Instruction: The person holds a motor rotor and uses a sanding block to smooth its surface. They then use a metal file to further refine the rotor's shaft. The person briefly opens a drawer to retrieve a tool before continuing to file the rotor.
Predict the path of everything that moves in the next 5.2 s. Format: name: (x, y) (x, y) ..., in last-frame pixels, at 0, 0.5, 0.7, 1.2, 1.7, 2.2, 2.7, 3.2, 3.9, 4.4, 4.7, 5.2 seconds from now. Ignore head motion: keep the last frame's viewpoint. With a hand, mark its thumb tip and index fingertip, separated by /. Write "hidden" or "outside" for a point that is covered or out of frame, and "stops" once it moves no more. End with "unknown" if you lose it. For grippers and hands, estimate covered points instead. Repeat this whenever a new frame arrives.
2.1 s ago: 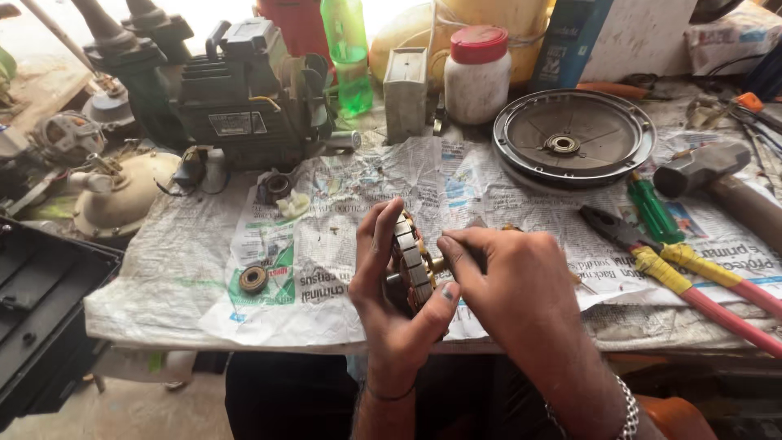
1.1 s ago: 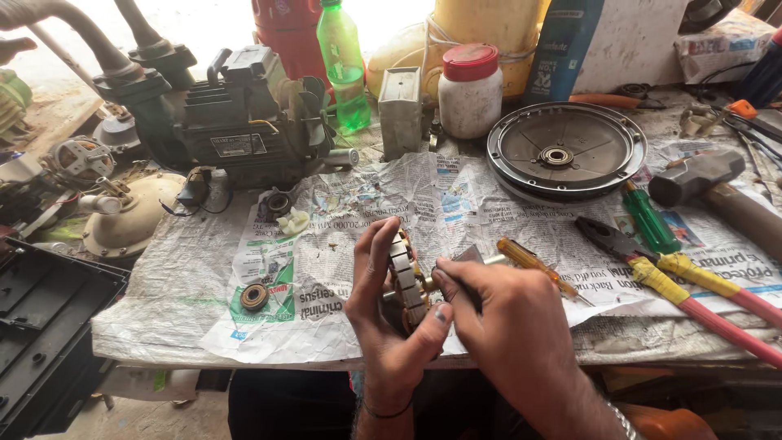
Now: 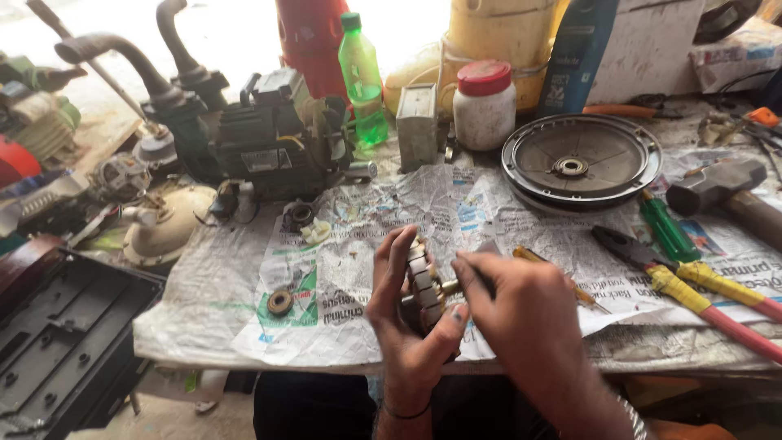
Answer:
dark reddish-brown sanding pad: (483, 265) (491, 275) (484, 258) (487, 269) (487, 262) (479, 273) (469, 269) (476, 277) (474, 276) (466, 265) (469, 270) (468, 263)
left hand: (459, 315)/(416, 227) (458, 311)/(414, 229) (463, 305)/(416, 225) (454, 316)/(409, 228) (452, 297)/(417, 224) (446, 294)/(412, 227) (448, 300)/(414, 231) (450, 299)/(416, 229) (446, 301)/(412, 232) (450, 303)/(411, 231) (444, 303)/(407, 234) (442, 305)/(405, 234)
right hand: (459, 276)/(462, 261) (462, 276)/(463, 259) (461, 267)/(465, 253) (464, 277)/(466, 254) (462, 276)/(465, 257) (452, 274)/(453, 252) (452, 271)/(456, 264) (453, 274)/(454, 257) (448, 280)/(452, 263) (443, 266)/(447, 260) (447, 283)/(449, 265) (447, 276)/(449, 262)

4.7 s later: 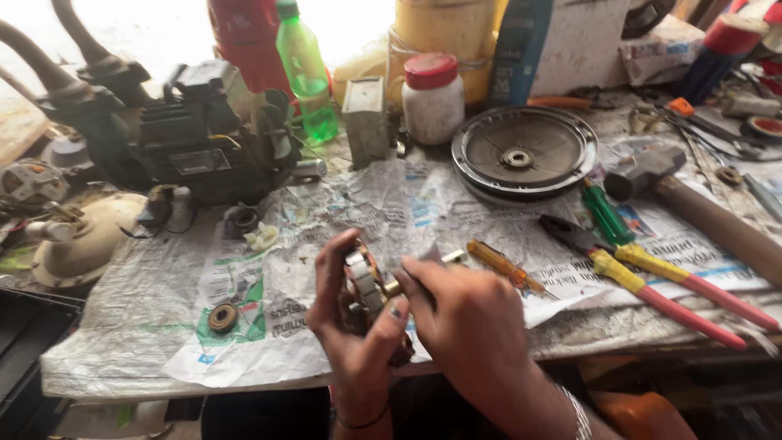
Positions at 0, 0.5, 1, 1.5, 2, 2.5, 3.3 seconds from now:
dark reddish-brown sanding pad: (424, 268) (420, 262) (417, 271) (412, 269) (431, 266) (447, 267) (497, 232)
left hand: (399, 306)/(357, 235) (396, 308)/(355, 235) (396, 307)/(353, 233) (388, 299)/(348, 232) (407, 309)/(364, 232) (402, 304)/(363, 227) (370, 302)/(338, 225)
right hand: (402, 283)/(403, 264) (401, 277)/(403, 261) (398, 271)/(401, 260) (404, 279)/(406, 262) (408, 274)/(411, 261) (409, 271)/(412, 250) (736, 222)/(737, 177)

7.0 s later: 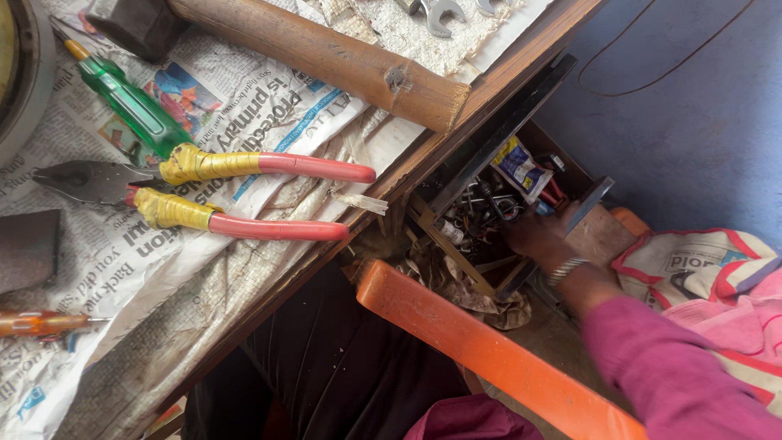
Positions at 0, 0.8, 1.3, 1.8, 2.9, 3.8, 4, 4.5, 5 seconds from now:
dark metal file: hidden hidden hidden hidden (159, 309) (46, 373) (44, 351) (51, 371) (29, 413)
wooden tool drawer with dark front: (519, 214) (522, 214) (519, 194) hidden hidden hidden hidden hidden hidden
right hand: (515, 234)/(516, 224) (524, 242)/(524, 238) (520, 230)/(519, 227) (434, 184)/(432, 169) (154, 303)/(115, 269) (150, 389)/(102, 369) (163, 403)/(76, 415) outside outside

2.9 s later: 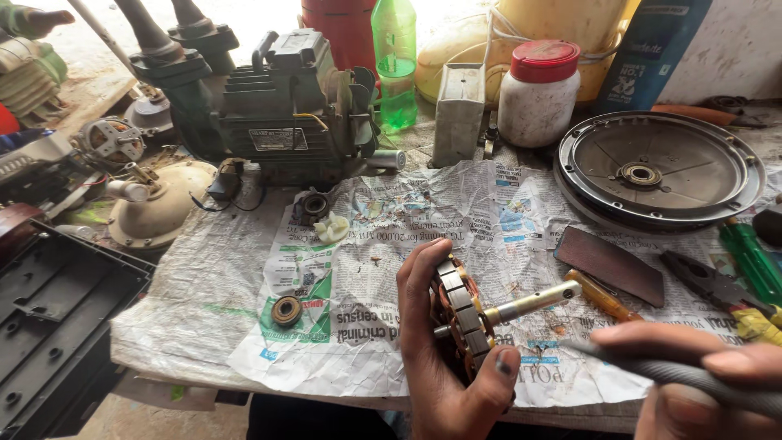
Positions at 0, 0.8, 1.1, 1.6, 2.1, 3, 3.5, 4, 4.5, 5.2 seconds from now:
dark metal file: (678, 370) (533, 329) (530, 315) (540, 332) (549, 349) (589, 369) (536, 342) (530, 349) (579, 389) (514, 344)
left hand: (508, 345)/(441, 242) (496, 348)/(436, 246) (496, 350)/(434, 245) (496, 348)/(437, 246) (496, 347)/(435, 247) (500, 345)/(432, 246) (499, 344)/(434, 249) (500, 344)/(435, 248) (502, 363)/(434, 244) (492, 349)/(432, 247)
right hand: (681, 365)/(672, 328) (581, 396)/(597, 364) (549, 406)/(528, 365) (535, 420)/(547, 407) (539, 424)/(556, 419) (556, 414)/(573, 413) (544, 431)/(563, 422) (534, 426)/(546, 420) (542, 428)/(570, 432) (524, 428)/(543, 422)

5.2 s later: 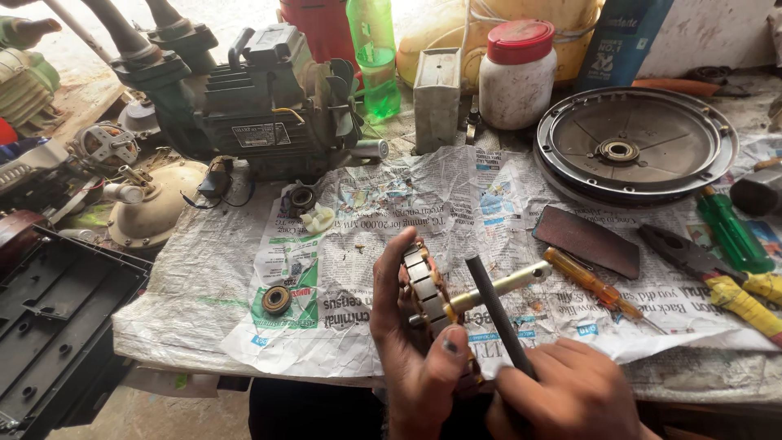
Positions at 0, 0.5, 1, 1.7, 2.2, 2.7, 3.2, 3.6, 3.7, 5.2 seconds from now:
motor rotor with copper windings and shaft: (433, 303) (432, 303) (432, 301) (438, 295) (435, 298) (434, 306) (436, 316) (430, 317) (432, 315) (443, 317)
dark metal file: (502, 323) (538, 365) (588, 410) (497, 321) (547, 392) (586, 412) (516, 338) (577, 405) (496, 327) (493, 320)
left hand: (460, 324)/(408, 231) (458, 312)/(410, 229) (458, 313)/(410, 229) (468, 323)/(408, 223) (464, 330)/(404, 228) (461, 348)/(404, 233) (463, 375)/(406, 245) (457, 378)/(396, 238) (459, 371)/(395, 236) (481, 364)/(419, 252)
right hand: (512, 402)/(530, 395) (516, 409)/(535, 388) (527, 405)/(537, 398) (510, 403)/(528, 401) (526, 392)/(532, 382) (504, 394)/(516, 388) (504, 403)/(519, 401) (511, 418)/(549, 433) (499, 405)/(518, 403) (498, 387)/(516, 388)

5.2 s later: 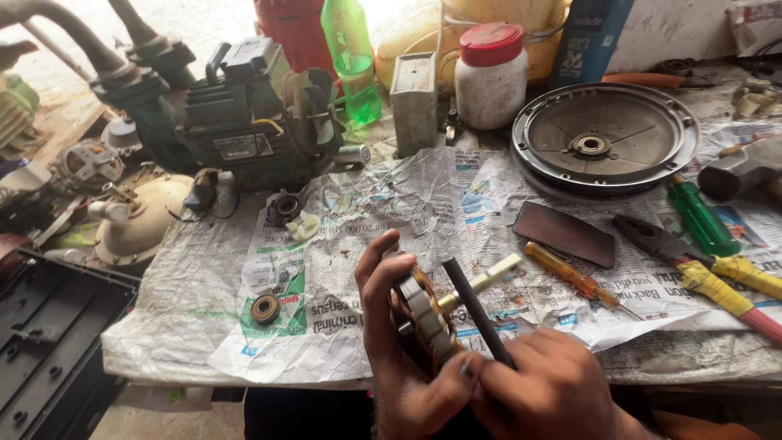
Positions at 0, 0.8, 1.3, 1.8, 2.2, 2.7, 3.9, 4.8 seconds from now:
dark metal file: (480, 315) (560, 384) (485, 351) (474, 324) (508, 353) (480, 320) stops
left hand: (464, 358)/(400, 253) (454, 329)/(375, 247) (457, 339)/(385, 242) (458, 349)/(388, 242) (456, 359)/(392, 240) (457, 361)/(394, 240) (460, 367)/(388, 242) (458, 366)/(388, 243)
right hand: (488, 381)/(506, 381) (502, 388)/(505, 379) (504, 398)/(509, 386) (497, 398)/(508, 394) (502, 407)/(509, 398) (492, 399)/(506, 392) (512, 415)/(525, 402) (511, 420)/(530, 399)

